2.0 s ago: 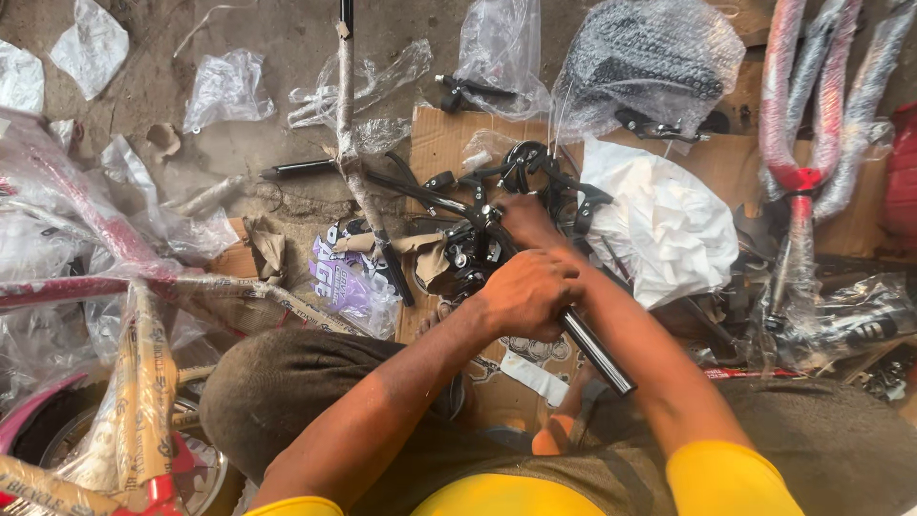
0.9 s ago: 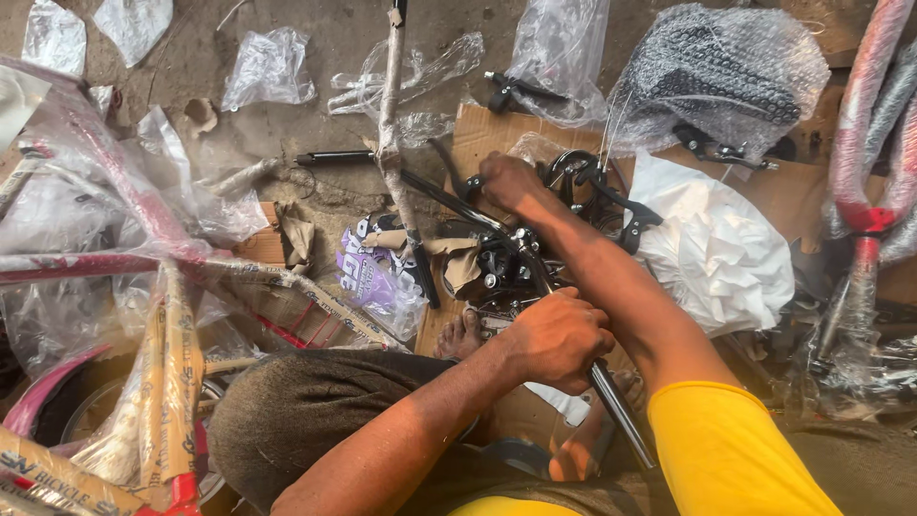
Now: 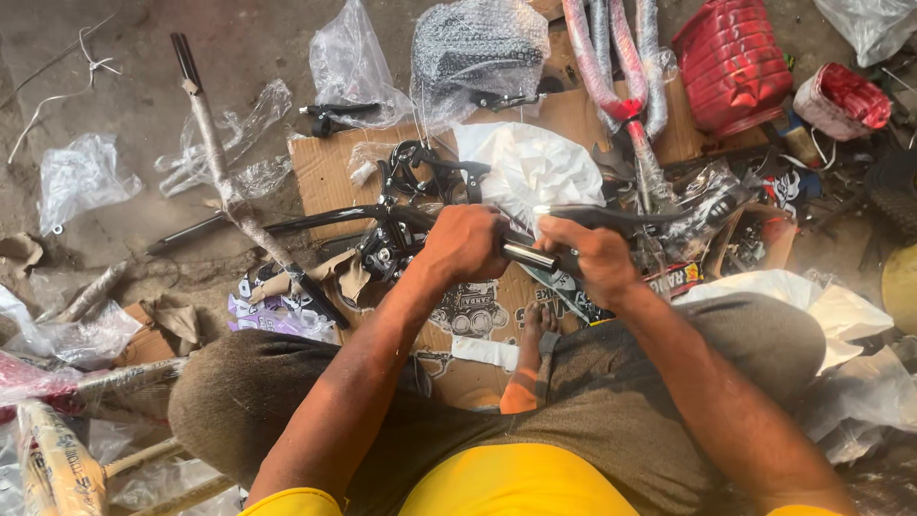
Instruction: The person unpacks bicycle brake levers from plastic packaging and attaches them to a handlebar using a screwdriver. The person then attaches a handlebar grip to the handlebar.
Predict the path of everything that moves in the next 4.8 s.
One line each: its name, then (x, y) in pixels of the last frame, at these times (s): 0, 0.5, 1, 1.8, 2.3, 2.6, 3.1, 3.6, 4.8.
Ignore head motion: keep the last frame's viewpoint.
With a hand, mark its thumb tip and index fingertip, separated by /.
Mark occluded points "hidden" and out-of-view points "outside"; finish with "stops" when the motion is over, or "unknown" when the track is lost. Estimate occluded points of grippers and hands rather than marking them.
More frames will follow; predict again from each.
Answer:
black handlebar: (394, 215) (393, 228) (398, 233) (405, 245) (387, 223) (415, 199) (342, 215) (383, 231) (389, 198)
black brake lever: (595, 219) (578, 275) (558, 265) (495, 250) (489, 214) (486, 169) (185, 115) (260, 194) (305, 128)
black brake lever: (467, 172) (467, 172) (467, 172) (467, 172) (467, 172) (467, 172) (467, 172) (467, 172) (539, 151)
left hand: (505, 248)/(496, 237) (507, 297)/(503, 277) (511, 284)/(507, 273) (474, 282)/(478, 264) (446, 236)/(437, 215) (450, 188)/(435, 185) (293, 128)/(310, 159) (425, 202)/(415, 204) (469, 246)/(476, 226)
right hand: (553, 225)/(551, 243) (528, 282)/(527, 292) (524, 279)/(521, 294) (457, 263)/(475, 278) (485, 206)/(476, 240) (524, 215)/(532, 207) (472, 324)/(454, 283) (505, 271)/(489, 243) (539, 184)/(515, 164)

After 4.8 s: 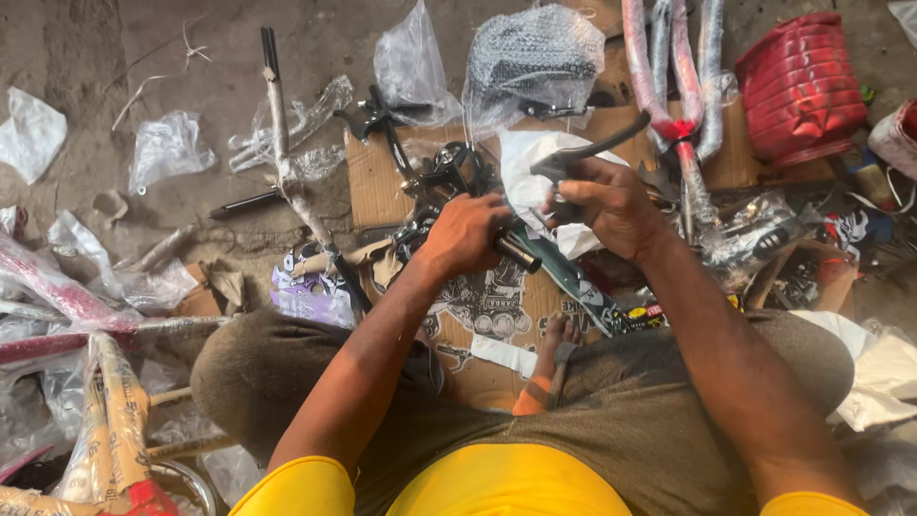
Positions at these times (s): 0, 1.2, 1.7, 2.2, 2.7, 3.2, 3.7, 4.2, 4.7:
black handlebar: (427, 193) (434, 174) (433, 165) (428, 169) (432, 164) (426, 166) (416, 170) (419, 151) (434, 148)
black brake lever: (358, 120) (364, 120) (359, 121) (359, 120) (361, 116) (360, 123) (355, 124) (354, 116) (368, 105)
black brake lever: (573, 161) (574, 254) (614, 212) (614, 214) (614, 208) (562, 270) (539, 209) (513, 166) (513, 204)
left hand: (498, 247)/(507, 229) (519, 232)/(513, 220) (524, 231)/(520, 220) (517, 241)/(514, 226) (525, 232)/(521, 219) (485, 219)/(478, 205) (482, 215)/(484, 201) (501, 194)/(496, 178) (517, 185)/(498, 173)
right hand: (569, 193)/(550, 171) (550, 241)/(561, 239) (571, 239)/(576, 236) (560, 255)/(561, 256) (555, 238)/(566, 237) (544, 246)/(560, 238) (496, 232)/(514, 237) (464, 189)/(489, 194) (567, 206)/(565, 200)

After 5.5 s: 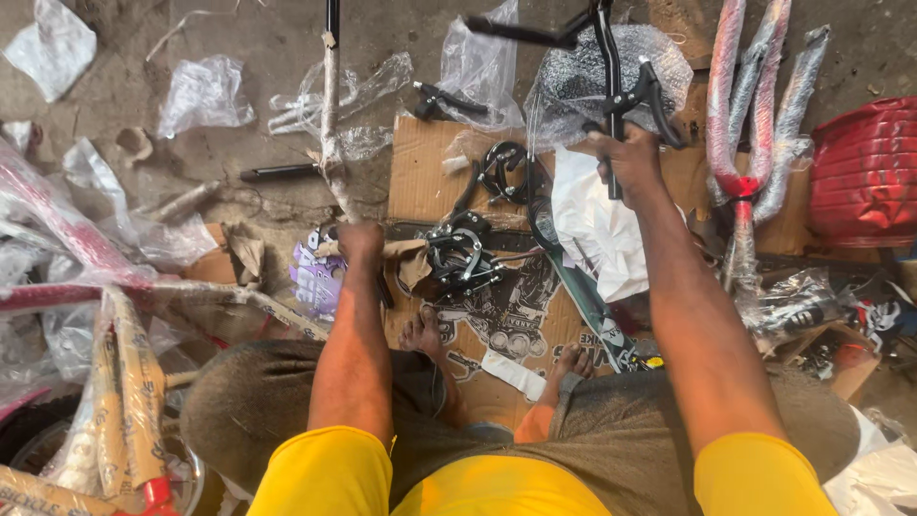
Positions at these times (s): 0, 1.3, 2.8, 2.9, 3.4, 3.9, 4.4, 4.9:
paper-wrapped handlebar: (331, 163) (436, 213) (444, 218) (444, 217) (446, 208) (440, 214) (439, 204) (448, 196)
black brake lever: (645, 97) (623, 84) stops
black brake lever: hidden hidden (675, 284) (669, 264) (631, 221) (579, 322) (581, 274) (575, 253)
left hand: (370, 211)/(347, 226) (496, 269)/(500, 242) (534, 256)/(521, 243) (531, 252)/(515, 238) (525, 248)/(520, 240) (525, 283)/(521, 265) (511, 252)/(510, 234) (527, 228)/(506, 219)
right hand: (576, 125)/(586, 121) (501, 290)/(501, 265) (635, 280)/(628, 278) (628, 257)/(621, 264) (589, 238)/(578, 247) (559, 318)/(562, 306) (557, 283)/(557, 265) (548, 247)/(575, 241)

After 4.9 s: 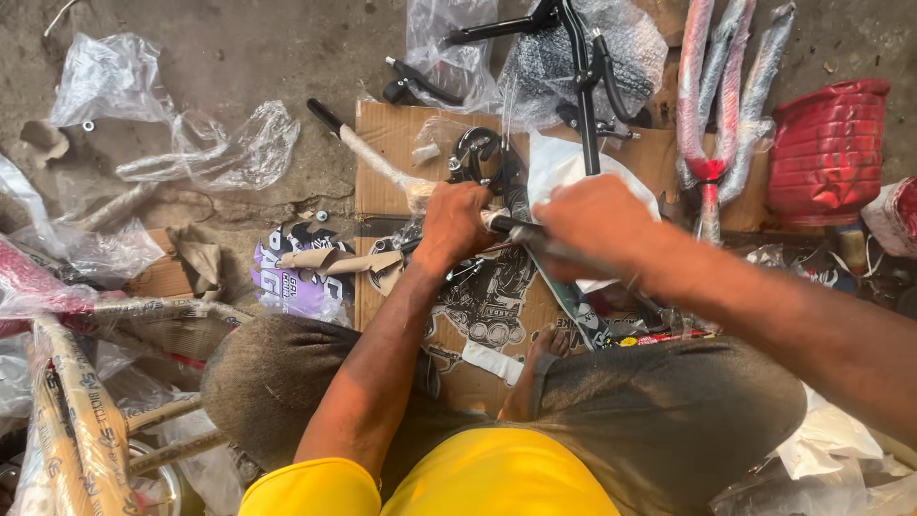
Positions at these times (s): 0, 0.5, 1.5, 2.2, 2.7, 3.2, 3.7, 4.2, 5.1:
paper-wrapped handlebar: (421, 193) (418, 197) (420, 183) (416, 193) (366, 176) (357, 176) (361, 165) (372, 161) (435, 235)
black brake lever: (556, 249) (503, 261) (511, 242) (564, 107) (266, 145) (267, 149) (265, 126) (270, 143) (342, 221)
black brake lever: (418, 83) (418, 83) (418, 83) (418, 83) (418, 83) (418, 83) (417, 80) (514, 93) (674, 263)
left hand: (504, 222)/(483, 214) (511, 213)/(505, 198) (483, 196)/(472, 183) (400, 213)/(373, 217) (407, 185)/(389, 159) (407, 198)/(406, 199) (377, 174)/(359, 168) (455, 188)/(447, 171) (544, 241)/(526, 250)
right hand: (529, 245)/(555, 236) (497, 242)/(513, 232) (536, 224)/(533, 201) (709, 138)/(736, 123) (473, 276)/(468, 245) (473, 141)/(477, 127) (369, 104)/(376, 66) (498, 134)/(491, 93) (649, 296)/(658, 258)

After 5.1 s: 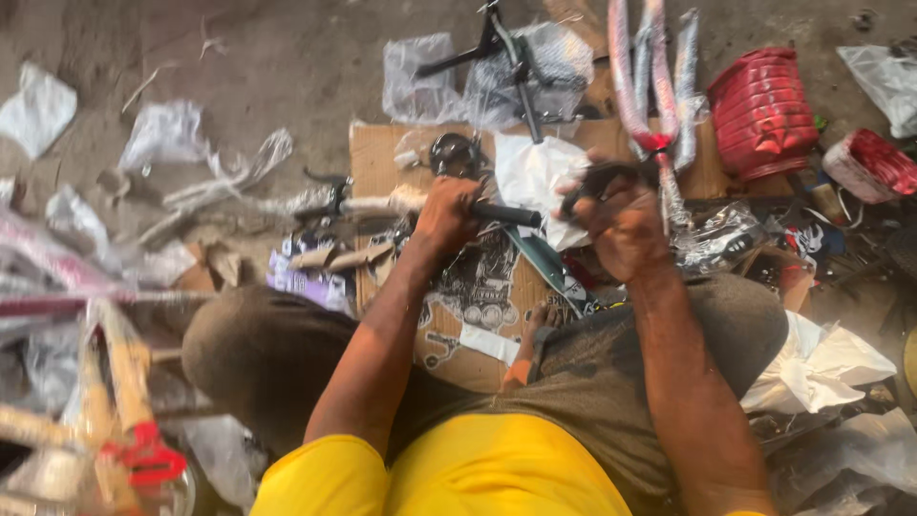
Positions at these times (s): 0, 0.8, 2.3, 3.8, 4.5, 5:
paper-wrapped handlebar: (408, 202) (413, 212) (403, 198) (271, 177) (317, 197) (358, 214)
black brake lever: (330, 192) (330, 188) (327, 176) hidden (241, 226) hidden
black brake lever: (602, 181) (574, 214) (511, 240) (351, 85) (388, 184) hidden
white plastic bag: (542, 175) (542, 175) (542, 175) (547, 185) (561, 190) (599, 171)
left hand: (502, 198)/(487, 207) (489, 240)/(483, 232) (484, 205)/(468, 195) (345, 108)/(333, 94) (386, 186)/(354, 173) (447, 175)/(421, 162)
right hand: (580, 202)/(583, 173) (513, 231)/(520, 248) (482, 232)/(509, 224) (559, 172)/(564, 175) (525, 202)/(539, 199) (664, 142)/(649, 144)

